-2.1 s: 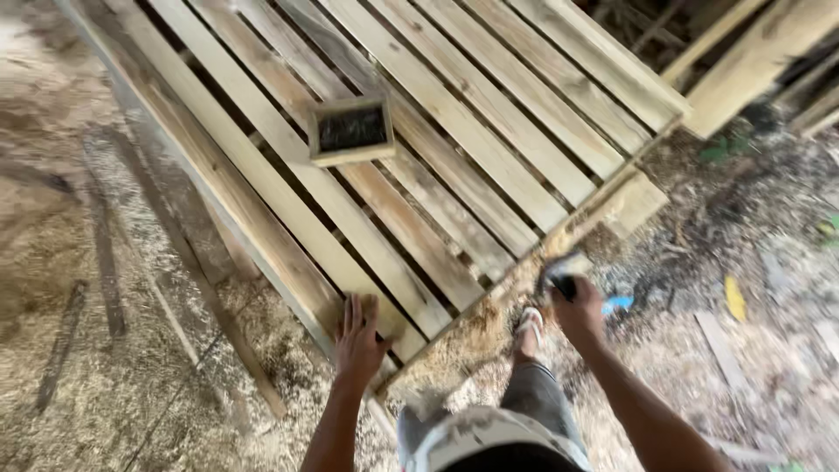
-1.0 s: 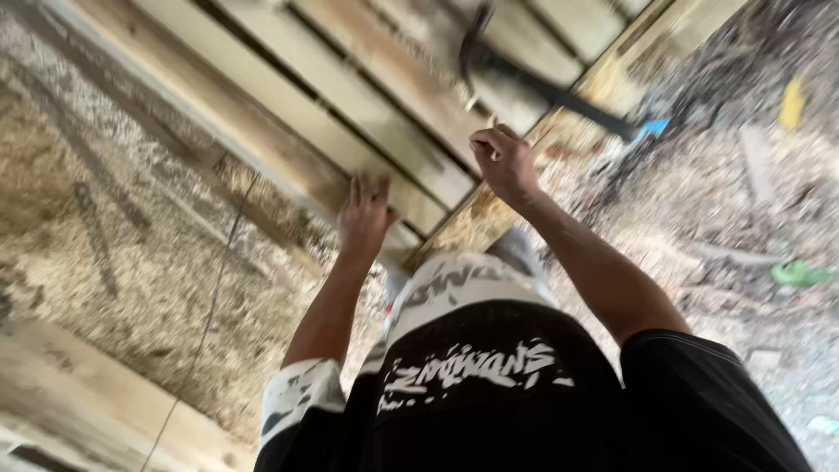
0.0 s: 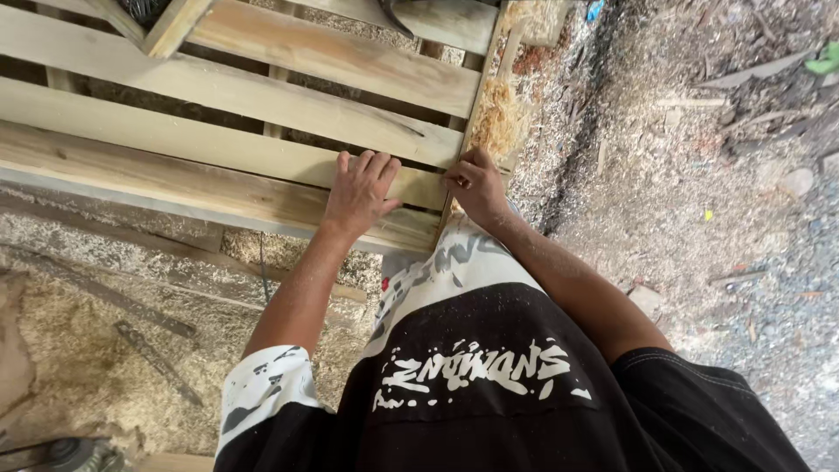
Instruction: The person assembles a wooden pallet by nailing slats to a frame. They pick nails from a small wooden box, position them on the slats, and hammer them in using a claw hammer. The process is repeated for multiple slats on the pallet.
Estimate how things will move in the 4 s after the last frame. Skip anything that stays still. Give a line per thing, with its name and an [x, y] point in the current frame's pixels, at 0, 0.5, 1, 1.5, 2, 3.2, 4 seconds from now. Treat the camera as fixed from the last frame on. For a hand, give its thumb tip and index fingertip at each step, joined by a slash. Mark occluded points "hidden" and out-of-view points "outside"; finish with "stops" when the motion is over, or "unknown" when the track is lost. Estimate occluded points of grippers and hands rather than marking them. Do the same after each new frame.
left hand: [399, 210]/[394, 164] [401, 205]/[399, 162] [401, 207]/[398, 166] [400, 207]/[400, 164] [400, 206]/[400, 165] outside [332, 143]/[339, 139]
right hand: [448, 183]/[451, 178] [455, 189]/[454, 193] [452, 194]/[451, 198] [444, 199]/[452, 199] [442, 200]/[451, 197] [440, 197]/[450, 193] [444, 199]/[458, 197]

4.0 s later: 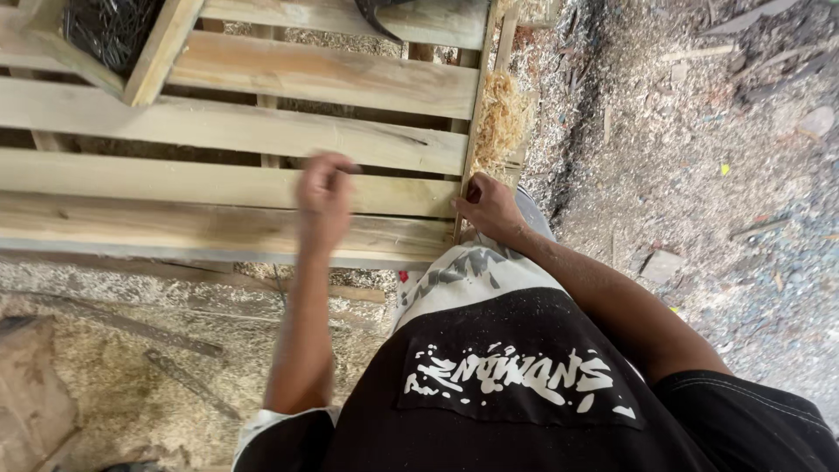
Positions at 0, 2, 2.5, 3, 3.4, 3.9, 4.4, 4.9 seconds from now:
black claw hammer: [378, 16] [486, 48] [537, 227] [506, 232] [508, 237] [510, 238] [533, 221] [549, 232]
small steel nail: [351, 169] [451, 208] [454, 202] [452, 199] [457, 196] [455, 201] hidden hidden
left hand: [337, 167]/[344, 163] [448, 205]/[457, 199] [449, 204]/[460, 201] [450, 205]/[460, 199] [450, 199]/[457, 194] [451, 204]/[459, 201] [445, 204]/[455, 191] [426, 205]/[436, 196]
right hand: [457, 204]/[471, 200] [508, 43]/[513, 36] [536, 243]/[534, 230] [513, 249]/[514, 238] [515, 246]/[520, 238] [514, 254]/[521, 243] [528, 238]/[530, 219] [543, 248]/[550, 226]

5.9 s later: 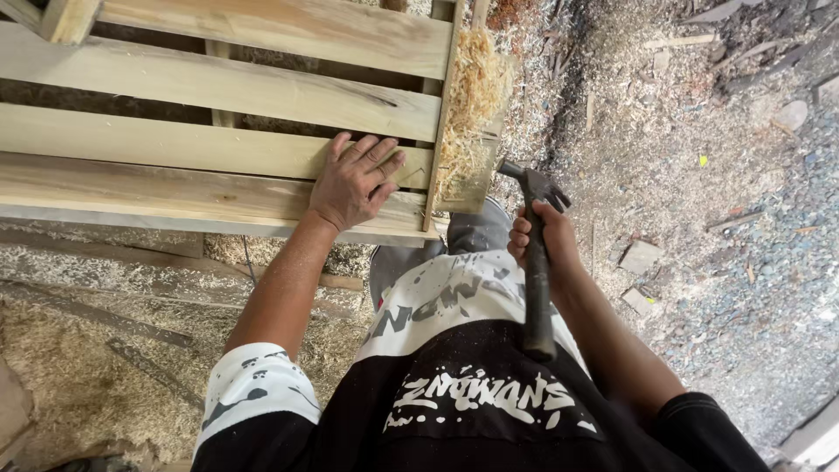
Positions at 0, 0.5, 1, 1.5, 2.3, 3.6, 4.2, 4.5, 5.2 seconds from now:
black claw hammer: [536, 249] [494, 234] [494, 225] [506, 219] [497, 207] [458, 189] [489, 210] [476, 192] [560, 157]
right hand: [536, 205]/[527, 213] [481, 183]/[476, 194] [480, 173]/[473, 186] [484, 167]/[481, 184] [493, 235]/[489, 225] [474, 214]/[479, 207] [480, 221]/[486, 209] [471, 217]/[477, 212] [561, 187]/[564, 189]

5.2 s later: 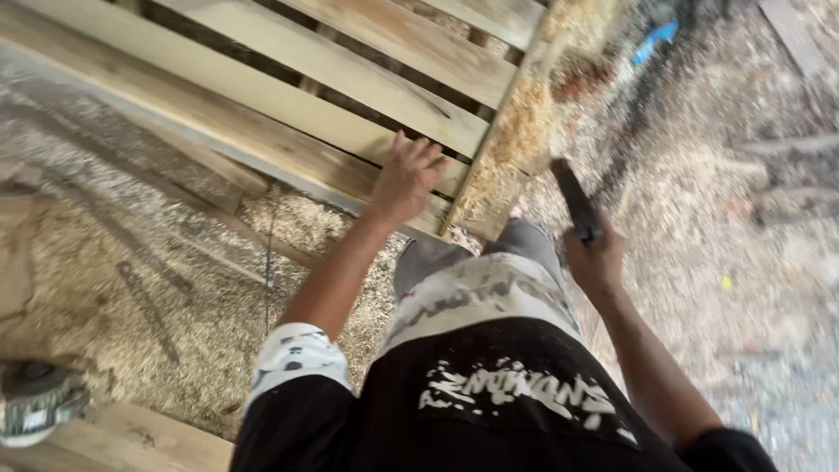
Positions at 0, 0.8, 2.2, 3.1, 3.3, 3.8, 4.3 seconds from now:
black claw hammer: [578, 203] [581, 359] [552, 10] outside stops
pale wooden slat with dark streak: [308, 55] [308, 55] [308, 55] outside outside outside [277, 3]
left hand: [431, 178]/[448, 161] outside [228, 44]/[231, 47] outside [151, 0]/[158, 10] [157, 21]/[159, 22] [357, 91]/[369, 45]
right hand: [571, 228]/[574, 232] [571, 344]/[574, 349] outside [429, 146]/[439, 99] [425, 142]/[434, 92] [417, 141]/[435, 86] [426, 129]/[443, 78]

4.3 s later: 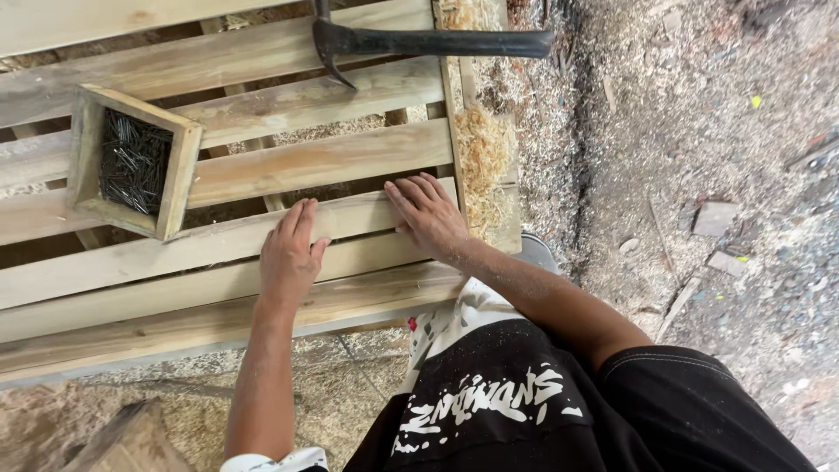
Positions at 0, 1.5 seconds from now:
left hand: [327, 241]/[311, 201] [362, 236]/[330, 197]
right hand: [403, 225]/[388, 182] [456, 199]/[471, 197]

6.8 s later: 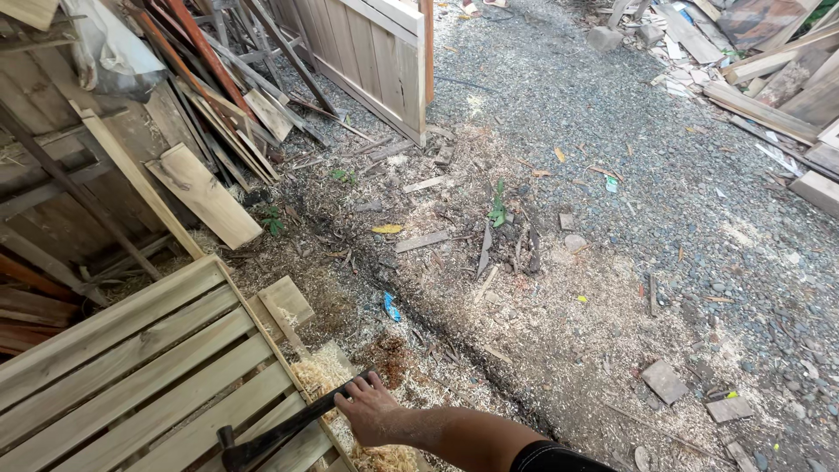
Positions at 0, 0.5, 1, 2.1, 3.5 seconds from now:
black claw hammer: [291, 425] [293, 434] [278, 461] outside outside
right hand: [355, 425]/[340, 401] [341, 422]/[328, 401] [330, 462]/[326, 449] outside outside

